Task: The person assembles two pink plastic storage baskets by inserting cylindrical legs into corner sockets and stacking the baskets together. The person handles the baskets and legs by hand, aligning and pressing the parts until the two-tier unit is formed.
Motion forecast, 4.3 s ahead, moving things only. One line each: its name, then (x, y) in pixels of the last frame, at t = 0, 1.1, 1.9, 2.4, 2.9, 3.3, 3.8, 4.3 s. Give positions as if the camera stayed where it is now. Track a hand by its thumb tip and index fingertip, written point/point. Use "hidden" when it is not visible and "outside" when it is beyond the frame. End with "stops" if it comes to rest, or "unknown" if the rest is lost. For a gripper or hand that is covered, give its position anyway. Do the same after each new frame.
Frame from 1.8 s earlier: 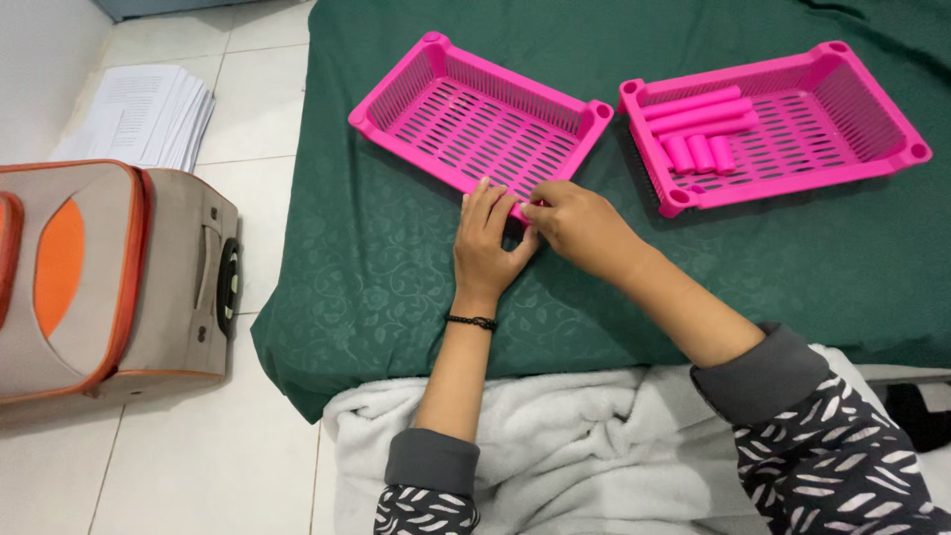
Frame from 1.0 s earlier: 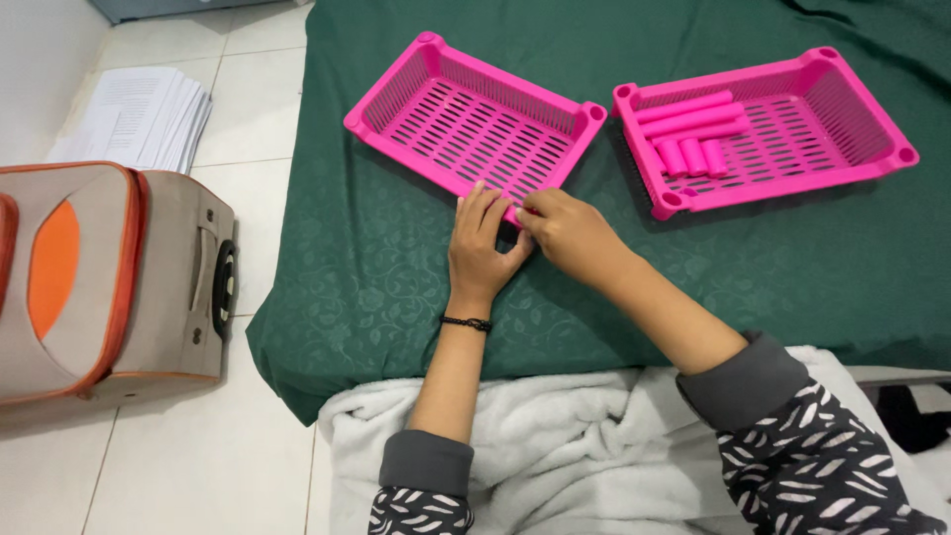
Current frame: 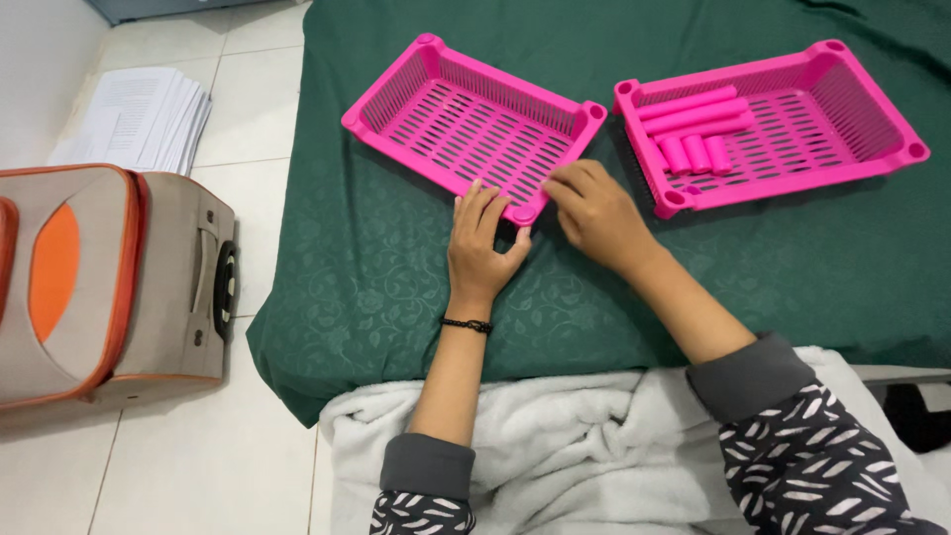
small pink socket cap: (694, 189) (694, 189) (694, 189) (694, 189) (681, 199) (674, 176) (664, 143) (580, 167)
left hand: (523, 229)/(506, 199) (499, 222)/(494, 190) stops
right hand: (562, 210)/(546, 183) (535, 200)/(535, 179) (722, 179)/(729, 169) (688, 191)/(696, 190) (662, 207)/(684, 200) (670, 203)/(685, 186) (656, 147)/(664, 141) (580, 166)/(587, 164)

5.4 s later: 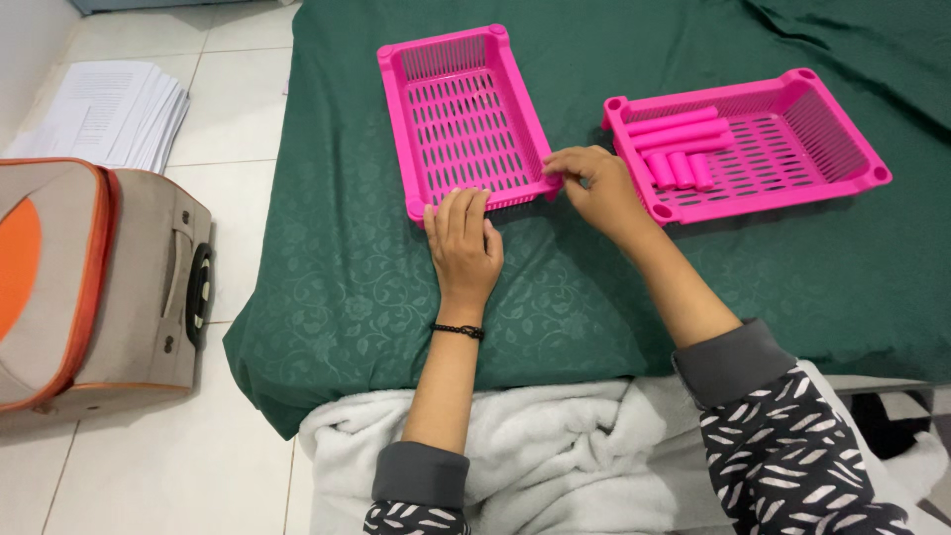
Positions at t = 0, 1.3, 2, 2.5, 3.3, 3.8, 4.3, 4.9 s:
left hand: (487, 223)/(484, 191) (488, 224)/(485, 192) (491, 222)/(482, 194) (490, 220)/(482, 195) (487, 223)/(480, 197) (482, 204)/(477, 193) (544, 198)/(545, 187) (550, 205)/(552, 195)
right hand: (566, 176)/(548, 166) (547, 189)/(555, 162) (546, 189)/(551, 173) (543, 196)/(550, 181) (584, 186)/(584, 167) (767, 182)/(771, 172) (695, 186)/(700, 179) (691, 187)/(701, 176)

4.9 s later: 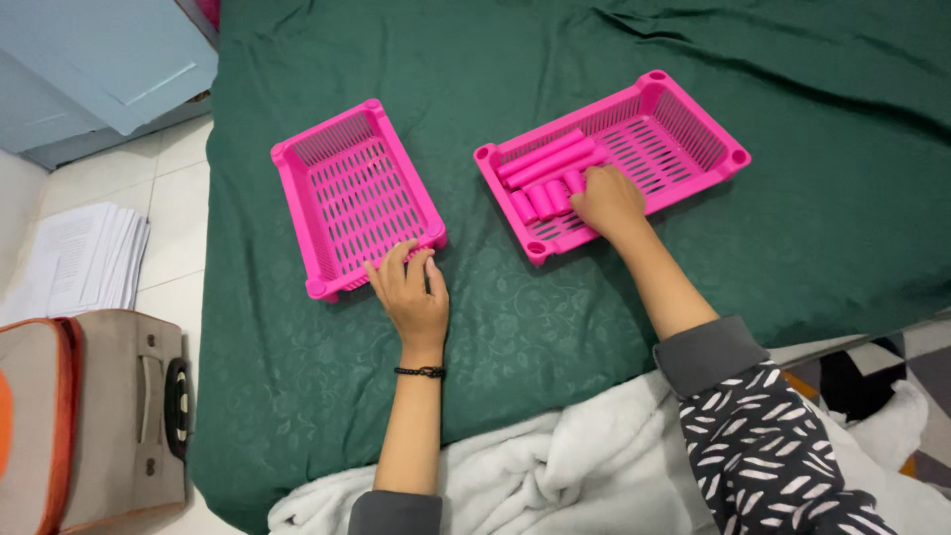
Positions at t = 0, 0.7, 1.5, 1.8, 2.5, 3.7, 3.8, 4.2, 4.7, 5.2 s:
pink plastic basket: (358, 201) (358, 201) (317, 209) (314, 210) (317, 201) stops
pink plastic basket with open corner sockets: (612, 165) (608, 171) (496, 170) (492, 174) (508, 144) (506, 148) (506, 148) (510, 139) (501, 119) (498, 119)
short pink cylindrical leg: (576, 183) (583, 195) (521, 174) (524, 216) (580, 154) (458, 260) (452, 257) (440, 238) (436, 205) (439, 206)
left hand: (431, 263)/(430, 253) (419, 260)/(403, 243) (364, 280)/(347, 263) (378, 278)/(357, 260) (455, 236)/(445, 212) (472, 269)/(462, 252) (464, 262)/(454, 245) (454, 245)/(446, 224) (452, 215)/(439, 191) (453, 213)/(440, 190)
right hand: (580, 199)/(589, 185) (572, 206)/(584, 196) (518, 181)/(525, 177) (523, 225)/(530, 211) (578, 159)/(576, 158) (471, 272)/(467, 249) (469, 284)/(468, 249) (536, 216)/(541, 195) (517, 174)/(522, 164) (508, 180)/(512, 169)

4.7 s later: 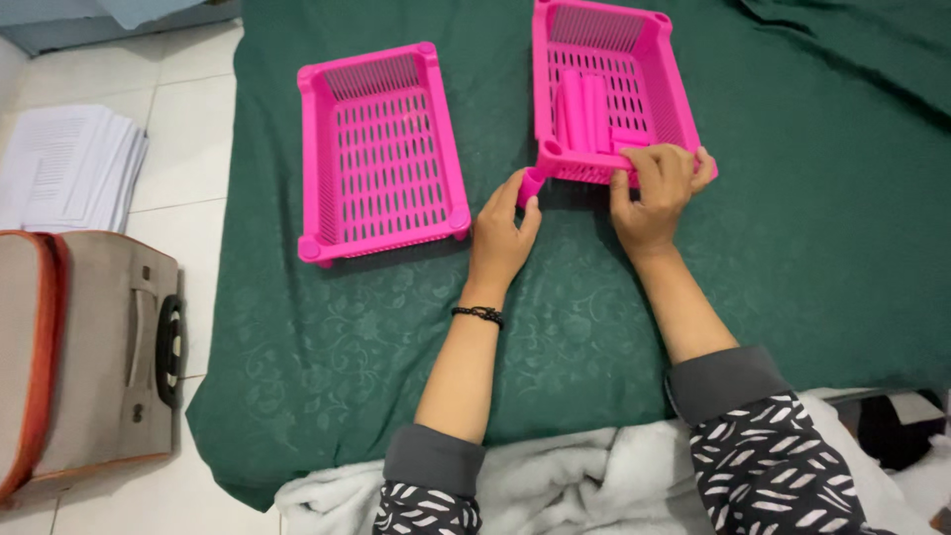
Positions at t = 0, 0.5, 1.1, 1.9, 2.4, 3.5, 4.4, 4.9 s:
pink plastic basket with open corner sockets: (617, 97) (616, 97) (614, 103) (602, 103) (600, 104) (617, 112) (622, 136) (622, 136)
short pink cylindrical leg: (529, 187) (539, 190) (541, 189) (544, 206) hidden (526, 164) stops
short pink cylindrical leg: (632, 137) (632, 137) (632, 137) (632, 137) (632, 137) (632, 137) (632, 137) (599, 186)
left hand: (532, 199)/(523, 168) (533, 196)/(524, 167) (530, 196)/(520, 166) (521, 181)/(522, 186) (527, 192)/(513, 178) (530, 211)/(516, 174) (529, 212)/(521, 179) (523, 209)/(523, 182)
right hand: (617, 165)/(627, 154) (607, 170)/(616, 159) (602, 179)/(610, 168) (598, 186)/(604, 173) (588, 197)/(598, 178) (658, 166)/(648, 171) (656, 193)/(673, 181) (593, 186)/(604, 179)

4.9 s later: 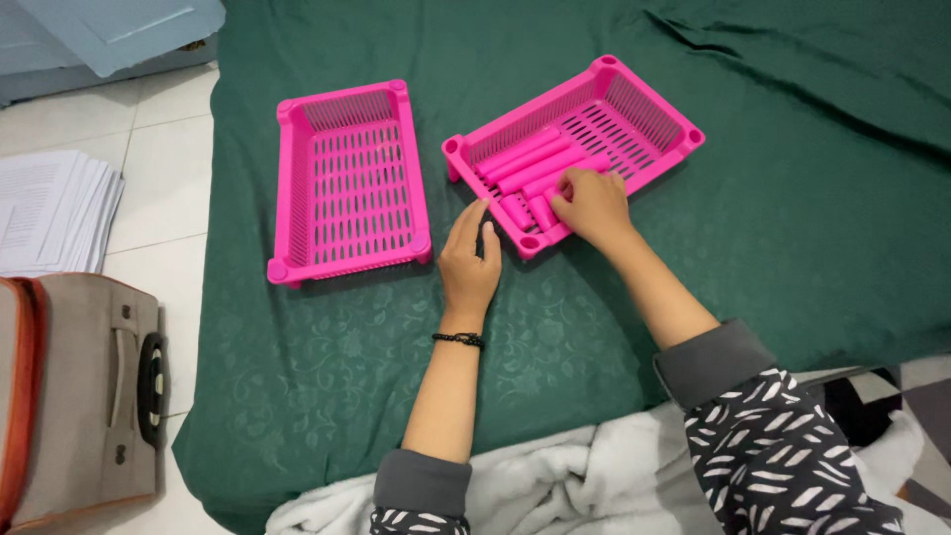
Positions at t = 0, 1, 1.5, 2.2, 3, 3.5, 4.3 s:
short pink cylindrical leg: (556, 199) (561, 166) (527, 207) (498, 259) (487, 223) stops
left hand: (487, 224)/(485, 200) (483, 224)/(485, 205) (528, 237)/(504, 204) (499, 260)/(479, 239) (491, 234)/(476, 214) stops
right hand: (555, 201)/(564, 193) (548, 182)/(565, 148) (535, 202)/(542, 190) (560, 232)/(555, 213) (549, 200)/(553, 180) (549, 196)/(558, 177) (544, 203)/(551, 183)

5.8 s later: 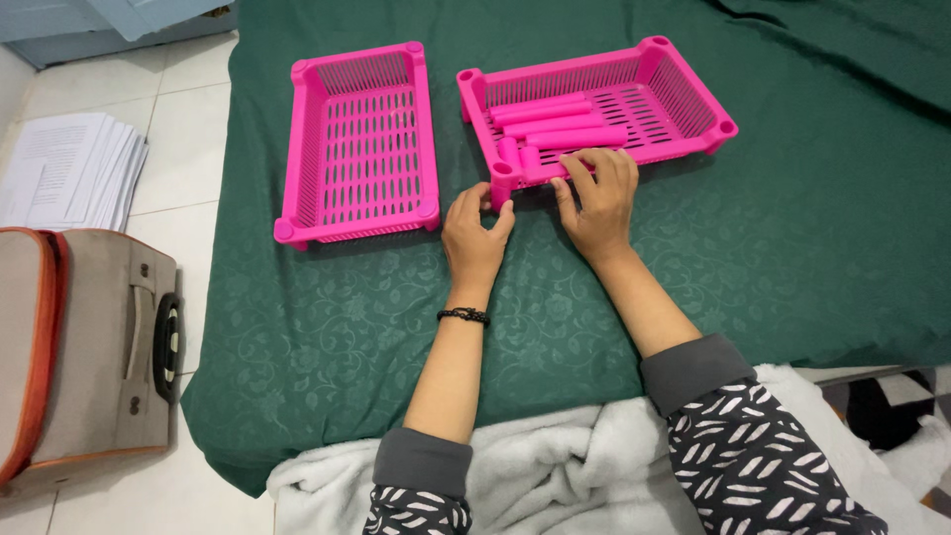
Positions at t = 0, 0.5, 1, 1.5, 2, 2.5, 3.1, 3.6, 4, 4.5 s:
pink plastic basket with open corner sockets: (594, 113) (592, 117) (595, 123) (594, 127) (592, 126) (593, 126) (593, 126) (593, 126) (592, 126) (581, 131)
short pink cylindrical leg: (499, 193) (498, 196) (508, 211) hidden hidden hidden hidden hidden hidden hidden
short pink cylindrical leg: (530, 158) (530, 158) (530, 158) (530, 158) (530, 158) (530, 158) (525, 175) (524, 172) (589, 129) (747, 159)
left hand: (507, 205)/(486, 187) (507, 205)/(487, 188) (490, 175)/(498, 188) (484, 168)/(492, 178) (505, 183)/(465, 167) (505, 192)/(495, 173) (501, 196)/(496, 180) (502, 197)/(502, 185) (504, 198)/(505, 187) (512, 209)/(510, 194)
right hand: (554, 180)/(564, 160) (552, 181)/(561, 160) (548, 190)/(560, 168) (546, 194)/(557, 173) (545, 196)/(556, 175) (557, 193)/(565, 172) (535, 185)/(544, 169) (524, 188)/(550, 182) (585, 137)/(599, 117) (736, 157)/(743, 149)

